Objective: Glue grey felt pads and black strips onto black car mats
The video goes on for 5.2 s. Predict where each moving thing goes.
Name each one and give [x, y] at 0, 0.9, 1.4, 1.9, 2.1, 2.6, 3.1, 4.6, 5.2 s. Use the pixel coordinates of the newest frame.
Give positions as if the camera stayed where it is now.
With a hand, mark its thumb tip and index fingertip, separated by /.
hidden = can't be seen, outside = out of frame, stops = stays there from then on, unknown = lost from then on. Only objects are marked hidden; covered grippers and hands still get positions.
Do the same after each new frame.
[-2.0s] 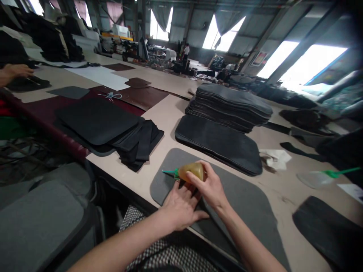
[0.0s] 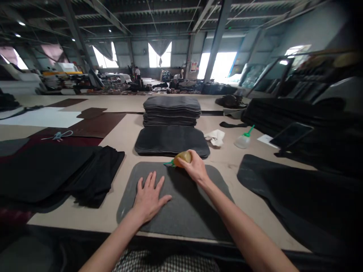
amber glue bottle with green nozzle: [182, 159] [249, 169] [260, 191] [281, 214] [240, 215] [150, 207] [203, 213] [246, 160] [226, 156]
left hand: [170, 196]/[164, 177] [167, 196]/[164, 179] [166, 196]/[164, 179] [164, 193]/[163, 181] [151, 189]/[154, 182] [139, 200]/[142, 197] [141, 200]/[143, 197] [153, 202]/[158, 195] [186, 213]/[190, 205]
right hand: [180, 159]/[185, 153] [249, 166]/[256, 164] [265, 190]/[268, 185] [296, 216]/[289, 207] [243, 217]/[237, 205] [145, 216]/[152, 203] [202, 217]/[204, 202] [253, 160]/[253, 158] [241, 172]/[242, 165]

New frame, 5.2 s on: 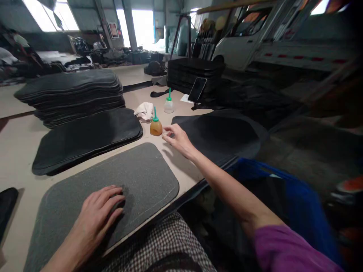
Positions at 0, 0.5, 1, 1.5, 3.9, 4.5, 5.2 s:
left hand: [120, 211]/[125, 198] [133, 207]/[136, 198] [134, 200]/[134, 186] [136, 200]/[135, 184] unknown
right hand: [164, 138]/[163, 131] [183, 196]/[176, 192] [179, 196]/[180, 195] [180, 195]/[181, 195] [135, 239]/[128, 254] [133, 243]/[129, 259] [125, 253]/[121, 271]

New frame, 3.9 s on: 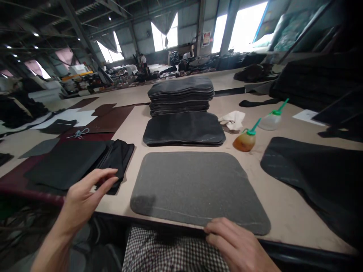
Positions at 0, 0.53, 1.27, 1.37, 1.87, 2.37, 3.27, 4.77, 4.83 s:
black fabric strip: [118, 162] [117, 166] [95, 158] [91, 149] outside [224, 209] [224, 197] [215, 189] [215, 190]
right hand: [220, 240]/[208, 246] [219, 242]/[209, 250] [213, 242]/[203, 253] [211, 239]/[200, 246] outside/[174, 256] [228, 221]/[217, 211] [240, 216]/[232, 203] [229, 216]/[232, 219] [230, 215]/[232, 218]

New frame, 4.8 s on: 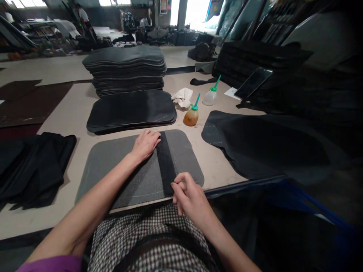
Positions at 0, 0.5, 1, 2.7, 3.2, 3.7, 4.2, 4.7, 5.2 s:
black fabric strip: hidden hidden [12, 173] [99, 201] [106, 193] [110, 188] [110, 177] [113, 171] [110, 172]
left hand: [161, 140]/[161, 138] [161, 142]/[159, 139] [83, 167]/[82, 155] [71, 236]/[91, 235] unknown
right hand: [174, 183]/[176, 184] [175, 191]/[170, 189] [177, 193]/[167, 191] [108, 225]/[95, 202] unknown

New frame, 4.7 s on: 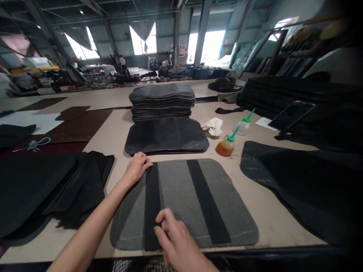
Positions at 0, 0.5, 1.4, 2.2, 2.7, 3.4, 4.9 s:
black fabric strip: [153, 202] [150, 203] [149, 212] [163, 186] [163, 186] [163, 186] hidden
black mat with printed lettering: [306, 187] [306, 187] [306, 187] [337, 193] [261, 204] [241, 205] [157, 200]
left hand: [152, 164]/[148, 165] [152, 165]/[149, 164] [153, 178]/[152, 173] [211, 186]/[210, 170] [253, 186]/[236, 180] [258, 201]/[247, 186] unknown
right hand: [158, 227]/[157, 224] [154, 228]/[155, 227] [143, 268]/[151, 266] [279, 183]/[266, 170] [316, 268]/[281, 230] [317, 189]/[322, 188] [238, 200]/[236, 189]

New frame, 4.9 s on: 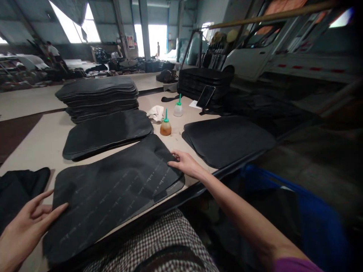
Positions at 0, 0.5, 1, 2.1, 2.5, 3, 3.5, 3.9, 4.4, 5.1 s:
black mat with printed lettering: [116, 193] [114, 193] [118, 192] [127, 187] [127, 187] [126, 186] [127, 185] [128, 184] [132, 182] [133, 183]
right hand: [169, 163]/[168, 156] [175, 170]/[174, 164] [176, 172]/[175, 165] [173, 174]/[177, 167] [171, 175]/[176, 166] [174, 172]/[173, 159] [175, 170]/[168, 167] [169, 153]/[165, 148] [162, 159]/[163, 153] [166, 156]/[169, 151]

